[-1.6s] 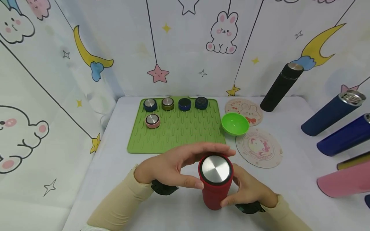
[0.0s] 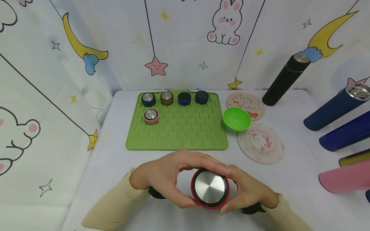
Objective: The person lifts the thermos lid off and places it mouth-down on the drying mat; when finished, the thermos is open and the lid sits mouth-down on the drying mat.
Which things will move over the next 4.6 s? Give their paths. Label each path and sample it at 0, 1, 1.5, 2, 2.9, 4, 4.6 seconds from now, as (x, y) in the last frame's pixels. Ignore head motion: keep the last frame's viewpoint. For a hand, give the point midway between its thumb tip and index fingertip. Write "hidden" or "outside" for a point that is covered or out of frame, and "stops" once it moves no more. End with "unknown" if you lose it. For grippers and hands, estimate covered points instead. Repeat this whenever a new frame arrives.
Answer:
red thermos body: hidden (217, 168) (217, 174) (217, 180) (222, 165) (243, 153) (292, 134)
red lid with steel top: (210, 188) (208, 152) (211, 191) (213, 161) (210, 148) (193, 126) (183, 118)
left hand: (215, 189) (213, 157) (215, 191) (216, 163) (213, 148) (195, 125) (185, 116)
right hand: (214, 194) (211, 169) (214, 195) (212, 175) (216, 161) (243, 153) (292, 131)

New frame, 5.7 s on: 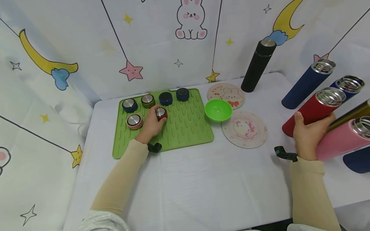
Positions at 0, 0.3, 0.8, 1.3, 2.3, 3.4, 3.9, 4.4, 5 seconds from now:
black thermos body: (256, 71) (256, 71) (256, 71) (256, 71) (256, 72) (253, 89) (237, 118) (206, 168) (208, 182)
black lid with steel top: (267, 47) (267, 47) (267, 47) (267, 47) (267, 50) (265, 65) (245, 92) (198, 149) (188, 172)
left hand: (163, 111) (161, 110) (161, 109) (164, 120) (167, 165) (168, 160) (186, 145) (197, 148) (200, 171)
right hand: (316, 108) (321, 109) (318, 115) (285, 117) (260, 68) (253, 85) (234, 115) (203, 164) (203, 181)

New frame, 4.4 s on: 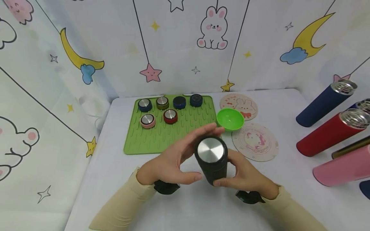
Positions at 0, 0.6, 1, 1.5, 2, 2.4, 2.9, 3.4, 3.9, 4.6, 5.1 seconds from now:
black thermos body: (215, 172) (216, 186) (221, 161) (217, 176) (219, 174) (222, 156) (221, 158) (220, 160) (220, 162) (223, 158) (237, 143)
black lid with steel top: (211, 151) (205, 168) (204, 145) (207, 157) (200, 165) (200, 144) (200, 173) (203, 171) (204, 148) (203, 145) (199, 128)
left hand: (210, 150) (211, 173) (209, 150) (214, 164) (209, 169) (209, 148) (214, 183) (212, 178) (211, 153) (209, 148) (202, 127)
right hand: (213, 168) (211, 185) (212, 160) (212, 170) (211, 173) (215, 154) (211, 182) (211, 183) (213, 160) (217, 155) (235, 144)

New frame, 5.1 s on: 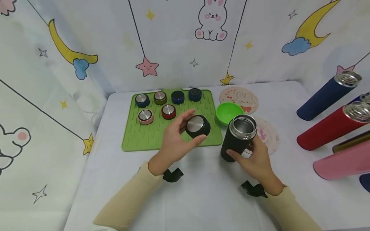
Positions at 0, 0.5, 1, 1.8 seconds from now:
black thermos body: (237, 140) (260, 126) (286, 112) (303, 103)
black lid with steel top: (198, 126) (194, 118) (192, 112) (191, 110)
left hand: (201, 124) (198, 116) (195, 110) (193, 107)
right hand: (235, 141) (259, 125) (286, 109) (307, 98)

